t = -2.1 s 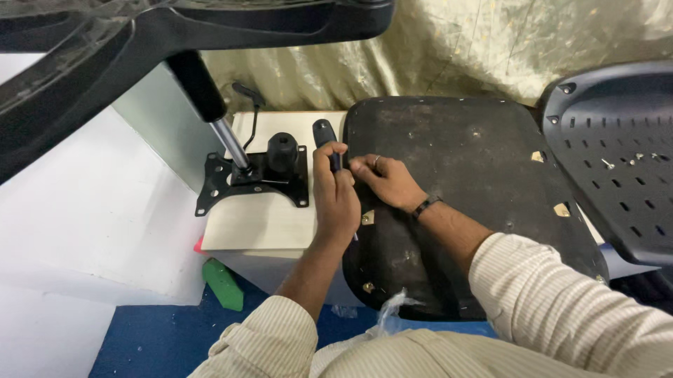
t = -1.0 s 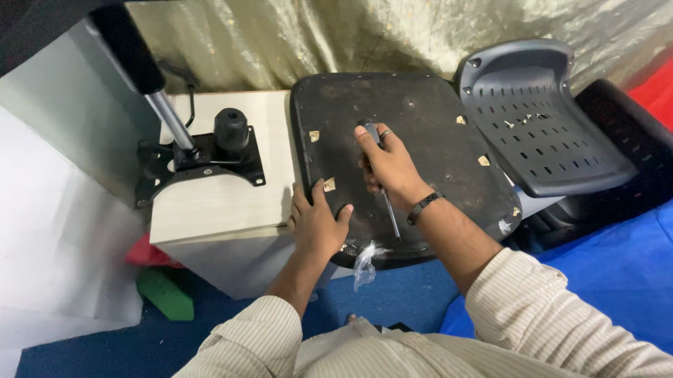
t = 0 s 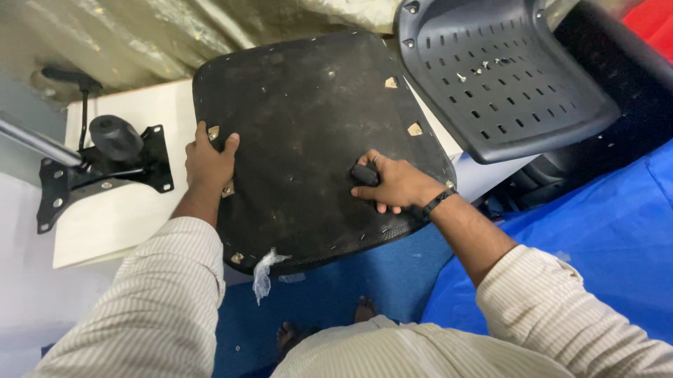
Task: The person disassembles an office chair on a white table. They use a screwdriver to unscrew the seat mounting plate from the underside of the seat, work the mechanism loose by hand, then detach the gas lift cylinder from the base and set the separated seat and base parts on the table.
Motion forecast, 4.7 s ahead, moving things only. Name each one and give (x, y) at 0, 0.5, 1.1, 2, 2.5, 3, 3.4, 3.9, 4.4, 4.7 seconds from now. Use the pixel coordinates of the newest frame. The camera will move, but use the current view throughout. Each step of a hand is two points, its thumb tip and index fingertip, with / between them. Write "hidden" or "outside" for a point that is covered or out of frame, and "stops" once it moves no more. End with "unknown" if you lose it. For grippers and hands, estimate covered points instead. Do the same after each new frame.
black padded chair seat: (316, 147) (327, 176) (314, 179) (302, 169) (303, 144) (284, 122) (287, 111) (259, 141) stops
black-handled screwdriver: (367, 176) (394, 172) (423, 226) (432, 149) (393, 84) (364, 38) (324, 89) (290, 135) (282, 145) (283, 147)
left hand: (234, 137)/(198, 122) (254, 181)/(220, 169) (272, 137)/(238, 99) (242, 180)/(188, 155) (267, 198)/(194, 183) (298, 220)/(232, 170) (298, 202)/(255, 164) (287, 187)/(287, 176) (283, 192)/(289, 185) (281, 190)/(289, 182)
right hand: (354, 192)/(361, 171) (385, 185)/(403, 157) (405, 232)/(428, 215) (417, 158)/(432, 141) (387, 99)/(397, 76) (355, 49)/(370, 30) (316, 65)/(337, 26) (271, 125)/(281, 82) (260, 143)/(271, 96) (272, 145)/(263, 90)

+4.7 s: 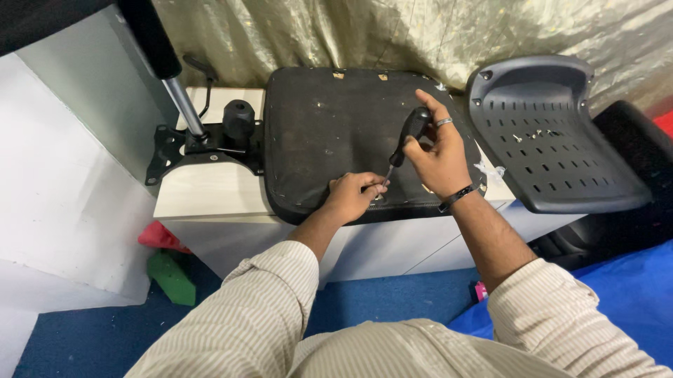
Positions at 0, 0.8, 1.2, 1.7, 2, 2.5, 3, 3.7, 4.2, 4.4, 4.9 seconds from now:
left hand: (379, 187)/(384, 182) (372, 189)/(383, 176) (408, 165)/(396, 154) (411, 158)/(394, 147) (398, 162)/(397, 145) (403, 168)/(391, 155) (404, 163)/(397, 158) (410, 170)/(395, 159) (405, 173)/(396, 164) (405, 176)/(398, 164) (387, 191)/(388, 188)
right hand: (407, 139)/(418, 96) (421, 119)/(413, 104) (420, 115)/(409, 103) (409, 122)/(410, 110) (415, 123)/(405, 110) (408, 127)/(409, 113) (405, 130)/(410, 109) (412, 135)/(411, 114) (407, 138)/(406, 120) (404, 137)/(405, 119) (400, 133)/(405, 112)

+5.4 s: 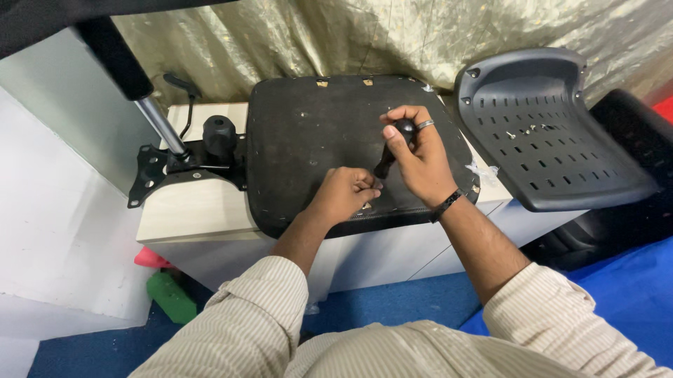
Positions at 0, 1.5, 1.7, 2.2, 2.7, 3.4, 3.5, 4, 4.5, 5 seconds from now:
black-handled screwdriver: (389, 154) (376, 163) (372, 158) (382, 162) (385, 163) (381, 155) (378, 156) (379, 149) (384, 152) (397, 155)
left hand: (380, 192)/(378, 186) (392, 174)/(384, 160) (389, 173)/(370, 161) (390, 185)/(381, 173) (387, 183)/(372, 173) (389, 178)/(379, 171) (389, 176)/(374, 171) (393, 170)/(372, 158) (397, 170)/(386, 160) (398, 176)/(386, 164)
right hand: (387, 130)/(392, 113) (381, 139)/(380, 130) (380, 143)/(375, 130) (390, 151)/(386, 136) (392, 157)/(386, 138) (382, 154)/(384, 130) (371, 160)/(376, 131) (379, 148)/(381, 122) (395, 139)/(395, 111) (401, 138)/(396, 114)

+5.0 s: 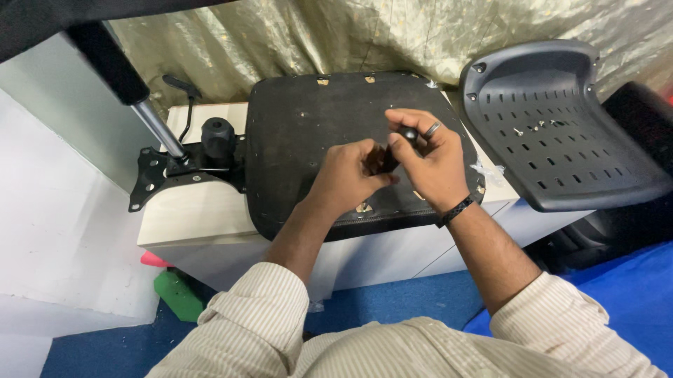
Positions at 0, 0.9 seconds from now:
black-handled screwdriver: (391, 156) (338, 133)
left hand: (393, 178)/(381, 165) (347, 139)/(346, 146)
right hand: (394, 138)/(389, 114) (390, 170)/(385, 167)

